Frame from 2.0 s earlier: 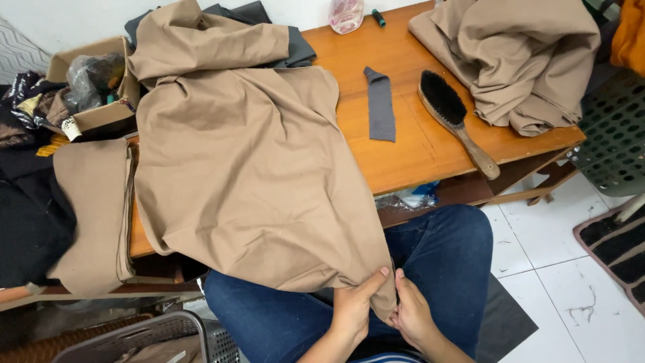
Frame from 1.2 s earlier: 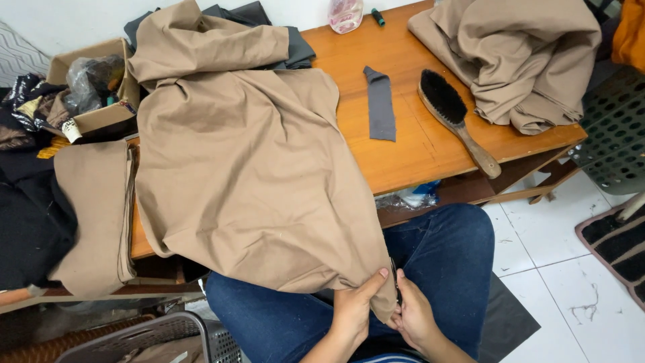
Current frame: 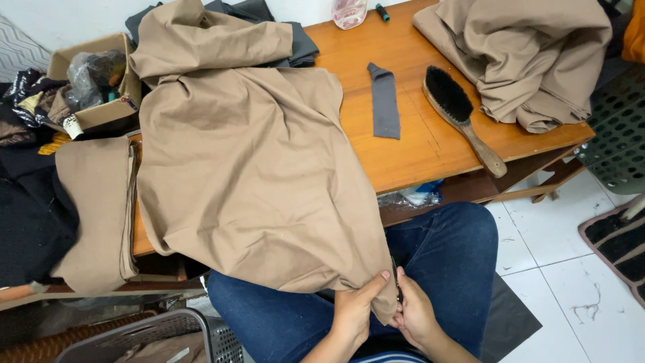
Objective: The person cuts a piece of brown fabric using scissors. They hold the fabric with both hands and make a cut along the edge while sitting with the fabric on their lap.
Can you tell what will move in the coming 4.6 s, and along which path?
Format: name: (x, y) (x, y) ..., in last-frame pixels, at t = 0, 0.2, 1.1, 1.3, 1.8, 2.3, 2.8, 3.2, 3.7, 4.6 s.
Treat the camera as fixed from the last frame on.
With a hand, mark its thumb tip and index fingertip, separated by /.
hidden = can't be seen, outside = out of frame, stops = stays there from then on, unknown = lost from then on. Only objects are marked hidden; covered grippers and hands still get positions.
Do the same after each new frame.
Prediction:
left hand: (386, 273)/(374, 258) (386, 274)/(375, 260) (382, 276)/(371, 259) (382, 276)/(371, 259) (384, 277)/(374, 260) (384, 278)/(378, 261) (376, 260)/(363, 246) (378, 253)/(376, 245) (384, 259)/(376, 250) (383, 260)/(365, 247)
right hand: (400, 269)/(390, 291) (399, 268)/(389, 288) (395, 266)/(369, 279) (397, 267)/(387, 286) (395, 263)/(379, 280) (395, 263)/(376, 276) (382, 286)/(374, 284) (391, 284)/(378, 289) (397, 273)/(389, 299) (398, 270)/(388, 294)

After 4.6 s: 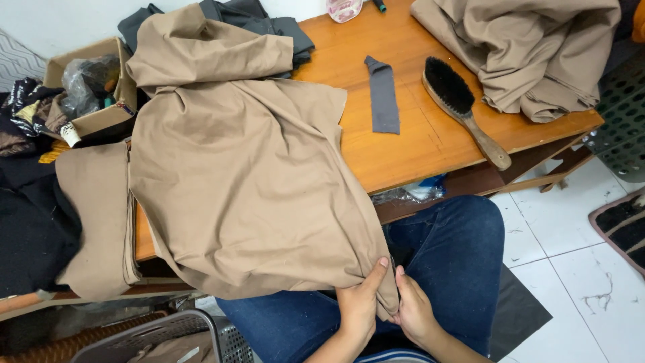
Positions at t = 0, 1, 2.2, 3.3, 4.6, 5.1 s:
right hand: (400, 268)/(390, 293) (400, 266)/(388, 290) (397, 265)/(381, 281) (394, 262)/(370, 271) (394, 272)/(390, 296) (392, 264)/(389, 291)

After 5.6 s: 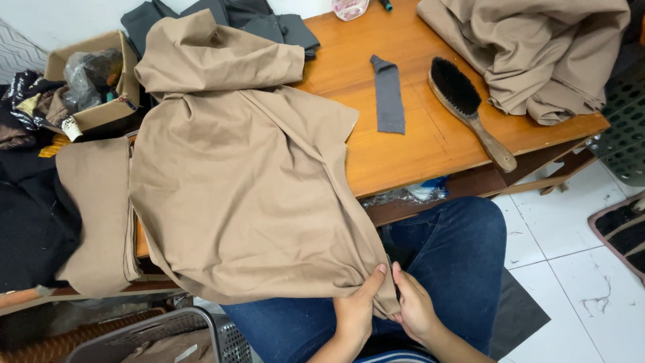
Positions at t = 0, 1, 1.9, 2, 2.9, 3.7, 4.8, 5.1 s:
left hand: (383, 265)/(364, 249) (383, 268)/(360, 251) (383, 272)/(363, 254) (382, 272)/(362, 253) (385, 276)/(368, 257) (386, 275)/(366, 256) (373, 268)/(350, 253) (373, 258)/(356, 247)
right hand: (394, 264)/(393, 293) (395, 263)/(393, 287) (393, 261)/(384, 287) (393, 261)/(376, 281) (392, 257)/(371, 264) (394, 258)/(379, 263) (382, 284)/(369, 268) (381, 291)/(370, 282)

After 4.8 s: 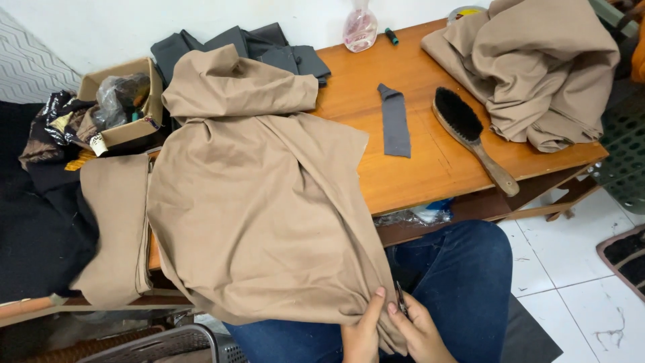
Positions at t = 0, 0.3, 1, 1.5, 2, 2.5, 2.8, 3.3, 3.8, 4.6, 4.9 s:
left hand: (380, 289)/(357, 273) (380, 278)/(363, 267) (379, 280)/(362, 266) (383, 281)/(368, 265) (383, 282)/(371, 267) (385, 284)/(375, 270) stops
right hand: (389, 304)/(375, 288) (387, 312)/(376, 303) (401, 289)/(388, 304) (400, 289)/(389, 310) (399, 287)/(389, 308) (397, 284)/(376, 295) (398, 284)/(373, 292) (397, 284)/(388, 303) (397, 281)/(371, 288) (396, 279)/(388, 299) (396, 279)/(372, 291)

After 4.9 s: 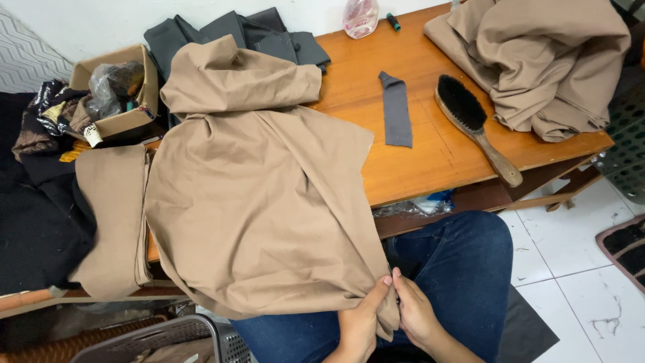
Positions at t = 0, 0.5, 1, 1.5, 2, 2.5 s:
right hand: (395, 269)/(372, 282) (395, 268)/(370, 280) (395, 266)/(383, 283) (394, 264)/(377, 273) (394, 262)/(369, 269) (398, 271)/(391, 263)

